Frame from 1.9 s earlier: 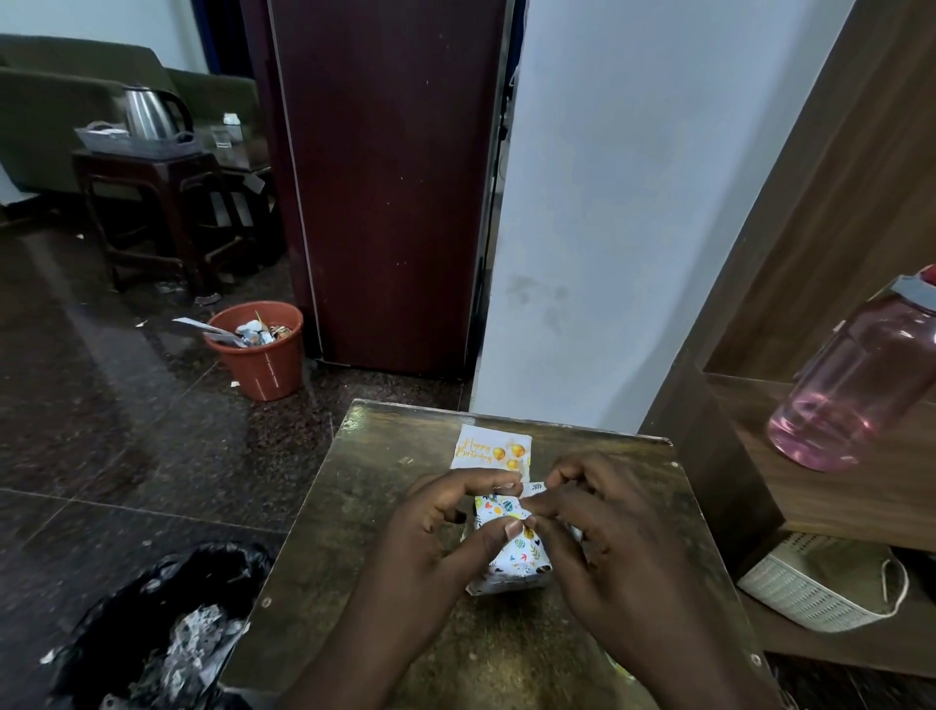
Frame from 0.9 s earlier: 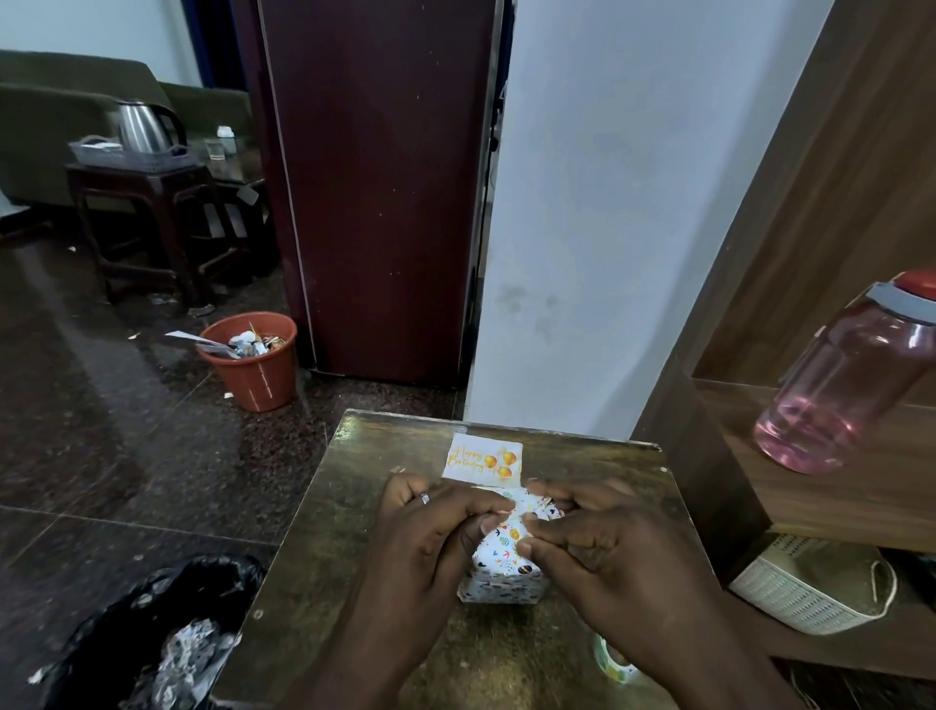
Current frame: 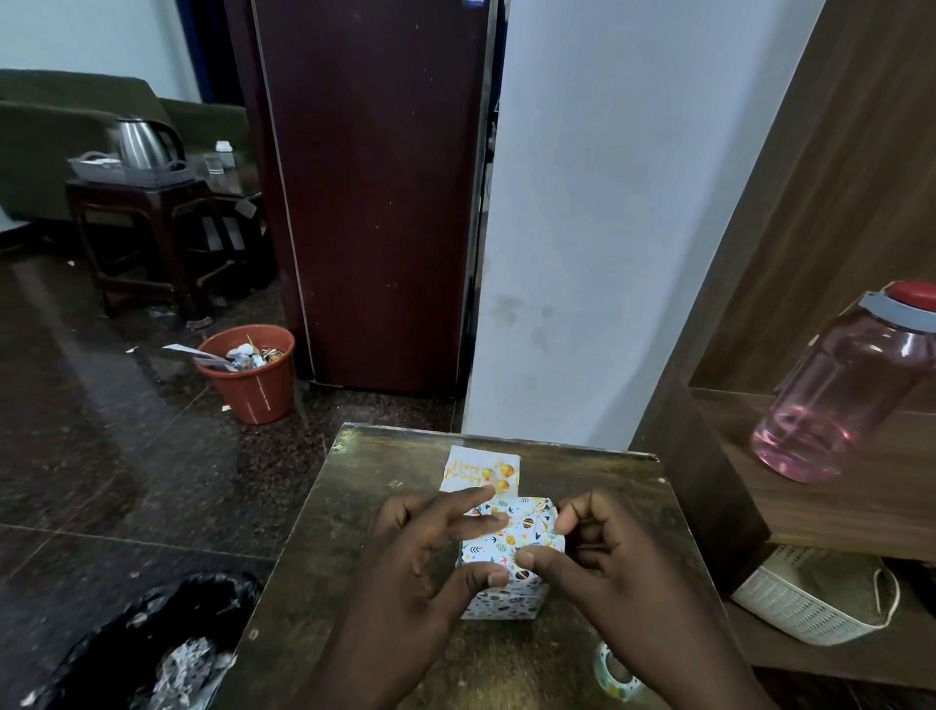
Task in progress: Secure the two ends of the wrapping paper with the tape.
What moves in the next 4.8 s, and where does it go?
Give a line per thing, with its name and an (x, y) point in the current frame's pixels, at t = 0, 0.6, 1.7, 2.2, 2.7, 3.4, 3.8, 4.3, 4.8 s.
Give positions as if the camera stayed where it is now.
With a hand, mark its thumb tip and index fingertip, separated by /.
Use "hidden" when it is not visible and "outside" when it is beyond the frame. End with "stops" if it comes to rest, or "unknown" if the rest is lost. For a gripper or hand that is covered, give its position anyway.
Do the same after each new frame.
left hand: (506, 582)/(498, 499) (506, 560)/(490, 481) (484, 531)/(499, 507) (483, 528)/(499, 508) (484, 528)/(497, 511) (475, 528)/(493, 523) (464, 528)/(490, 514) (464, 525)/(478, 531) (469, 527)/(486, 535)
right hand: (517, 565)/(557, 536) (651, 595)/(632, 551) (538, 509)/(537, 498) (505, 517)/(497, 501) (499, 523)/(502, 508) (501, 526)/(482, 491) (482, 525)/(477, 486) (479, 529)/(472, 506) (492, 523)/(476, 517)

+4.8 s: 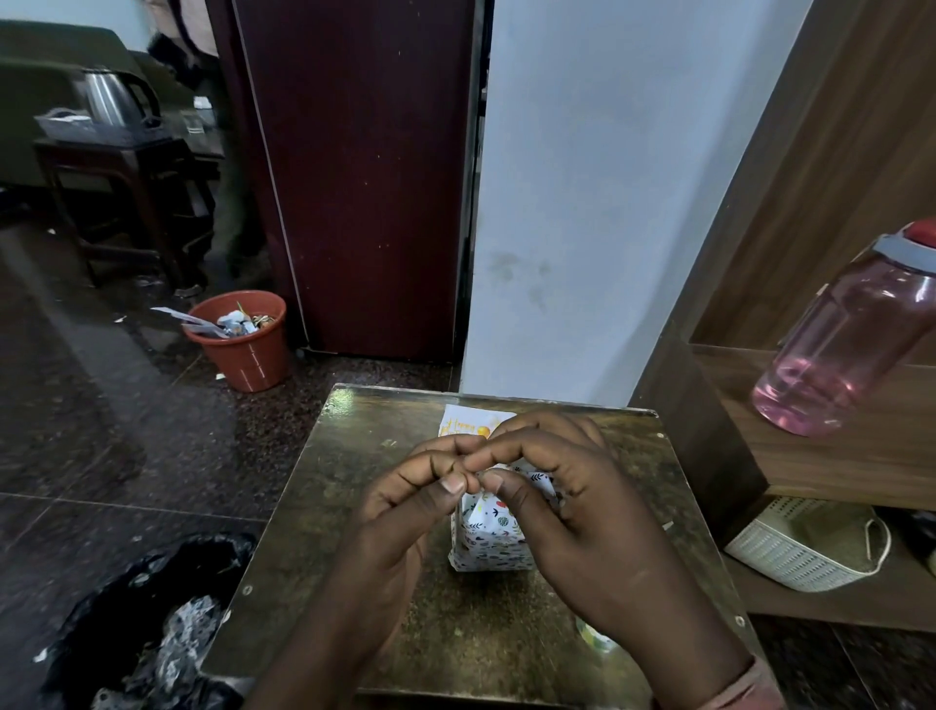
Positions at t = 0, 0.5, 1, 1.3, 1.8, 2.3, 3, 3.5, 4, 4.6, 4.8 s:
strip of clear tape: hidden hidden hidden hidden (475, 467) (604, 441) (543, 445) (525, 490) (511, 490) hidden hidden
left hand: (461, 479)/(479, 488) (464, 492)/(485, 497) (456, 475)/(465, 473) (453, 465)/(461, 455) (452, 466)/(460, 452) (500, 500)/(406, 368) (500, 488)/(506, 469) (493, 488)/(509, 472) (489, 483)/(510, 482) (493, 483)/(509, 475) (499, 484)/(506, 482)
right hand: (485, 474)/(467, 468) (477, 492)/(470, 485) (486, 493)/(488, 488) (487, 485)/(490, 483) (482, 479)/(480, 446) (624, 467)/(621, 433) (549, 493)/(585, 416) (553, 495)/(561, 484) (518, 485)/(549, 508) (512, 486)/(537, 510) (516, 484)/(539, 512)

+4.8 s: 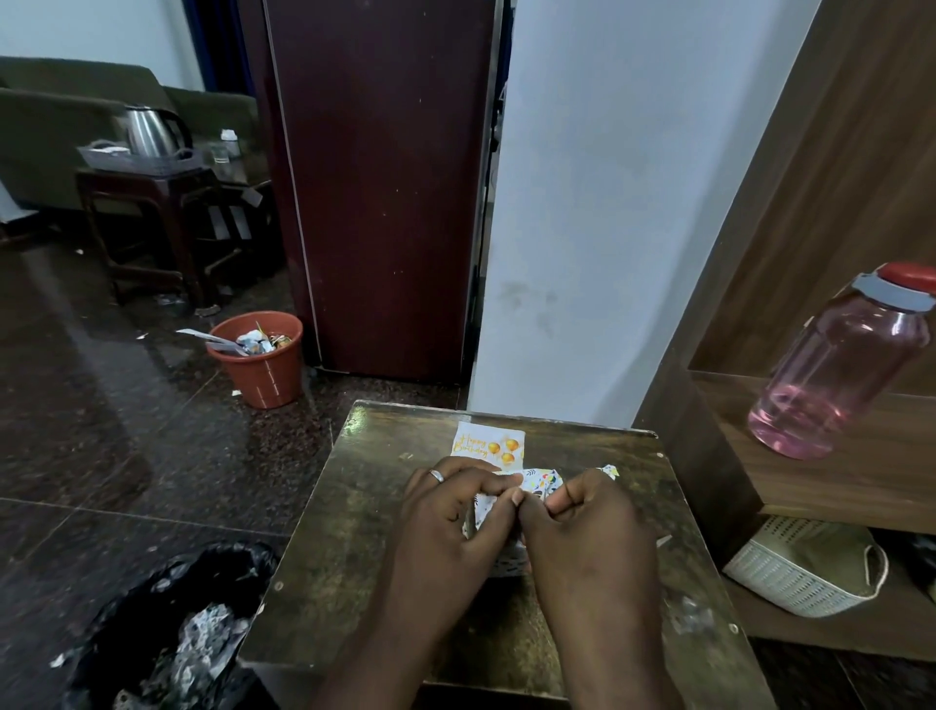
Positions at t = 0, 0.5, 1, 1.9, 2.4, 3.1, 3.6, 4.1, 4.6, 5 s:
box wrapped in patterned paper: (510, 524) (510, 523) (517, 509) (523, 478) (516, 480) (504, 497) (515, 503) (519, 509) stops
left hand: (512, 489)/(518, 487) (503, 475)/(491, 471) (475, 453)/(494, 455) (475, 502)/(449, 438) (495, 508)/(462, 443) (509, 518)/(473, 431) (510, 517)/(491, 449) (512, 515)/(504, 463) (505, 502)/(501, 454) (492, 486)/(507, 459)
right hand: (527, 489)/(547, 513) (522, 489)/(558, 525) (564, 479)/(573, 507) (584, 473)/(559, 467) (566, 503)/(552, 486) (529, 503)/(528, 443) (528, 508)/(528, 485) (527, 498)/(536, 482) (536, 495)/(525, 495) (553, 477)/(550, 453)

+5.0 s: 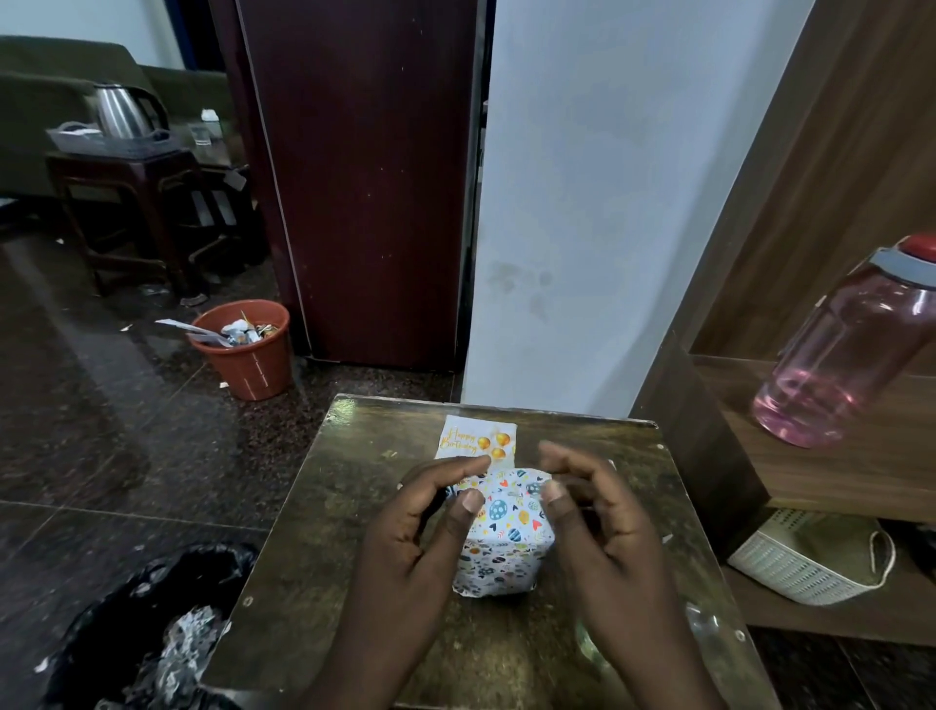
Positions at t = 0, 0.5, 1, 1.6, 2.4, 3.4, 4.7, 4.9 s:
small tape roll: (589, 641) (589, 641) (583, 600) (568, 490) (535, 505) (470, 504) (456, 543) (432, 511)
left hand: (475, 494)/(491, 464) (494, 511)/(483, 444) (444, 490)/(444, 440) (544, 547)/(520, 463) (524, 528)/(534, 505) (465, 463)/(492, 494) (478, 535)/(470, 541) (454, 511)/(445, 512)
right hand: (544, 482)/(540, 456) (596, 565)/(629, 573) (561, 622)/(585, 571) (543, 534)/(567, 453) (570, 494)/(555, 487) (540, 493)/(529, 511) (581, 504)/(579, 485) (623, 496)/(625, 507)

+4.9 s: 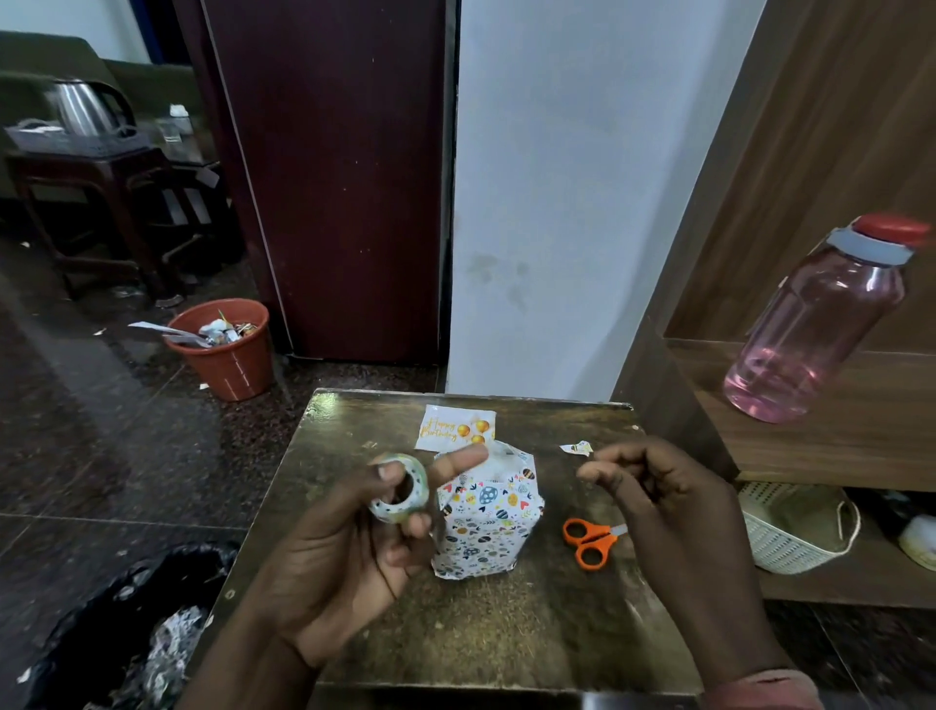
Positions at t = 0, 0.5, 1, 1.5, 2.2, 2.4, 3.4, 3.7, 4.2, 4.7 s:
orange-handled scissors: (597, 539) (585, 543) (583, 541) (562, 419) (491, 540) (484, 560) (504, 515) (617, 429) (587, 524) hidden
small tape roll: (396, 487) (375, 474) (391, 486) (398, 488) (399, 484) (390, 483) (413, 503) (406, 483) (429, 485) (437, 486)
strip of clear tape: hidden hidden hidden hidden hidden hidden (482, 429) (465, 409) (476, 415) (480, 419)
left hand: (422, 490)/(416, 492) (399, 471)/(379, 466) (416, 485)/(370, 495) (424, 490)/(386, 502) (429, 487)/(385, 497) (416, 487)/(375, 494) (444, 509)/(407, 515) (433, 488)/(392, 496) (457, 503)/(420, 500) (474, 527)/(427, 508)
right hand: (593, 473)/(594, 482) (581, 530)/(600, 549) (582, 541)/(603, 560) (541, 467)/(535, 470) (497, 617)/(487, 615) (497, 624)/(471, 620) (511, 566)/(498, 586) (587, 460)/(594, 494) (588, 519)/(612, 547) (473, 465)/(461, 461)

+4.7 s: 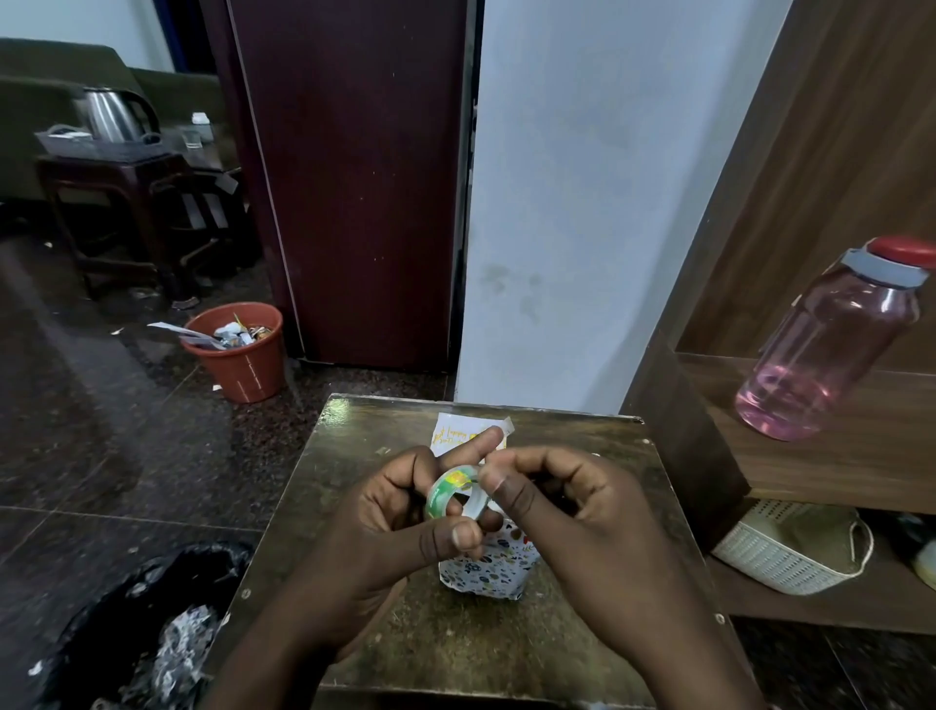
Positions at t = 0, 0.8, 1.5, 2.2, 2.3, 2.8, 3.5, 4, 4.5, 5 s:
small tape roll: (458, 495) (470, 509) (452, 483) (453, 470) (455, 471) (536, 449) (644, 537) hidden hidden hidden
strip of clear tape: (500, 430) (511, 440) (495, 418) hidden hidden hidden (475, 422) (479, 438) (500, 452) (547, 447)
left hand: (494, 536)/(447, 516) (496, 558)/(448, 528) (496, 518)/(434, 503) (497, 521)/(439, 510) (500, 524)/(438, 513) (484, 518)/(465, 476) (455, 480)/(438, 476) (464, 497)/(447, 487) (477, 514)/(460, 497) (431, 464)/(416, 426)
right hand: (494, 476)/(481, 471) (498, 480)/(492, 493) (482, 471)/(480, 490) (471, 478)/(476, 426) (475, 478)/(478, 427) (535, 452)/(536, 441) (650, 527)/(661, 553) (562, 448)/(556, 467) (514, 462)/(507, 453) (562, 435)/(556, 453)

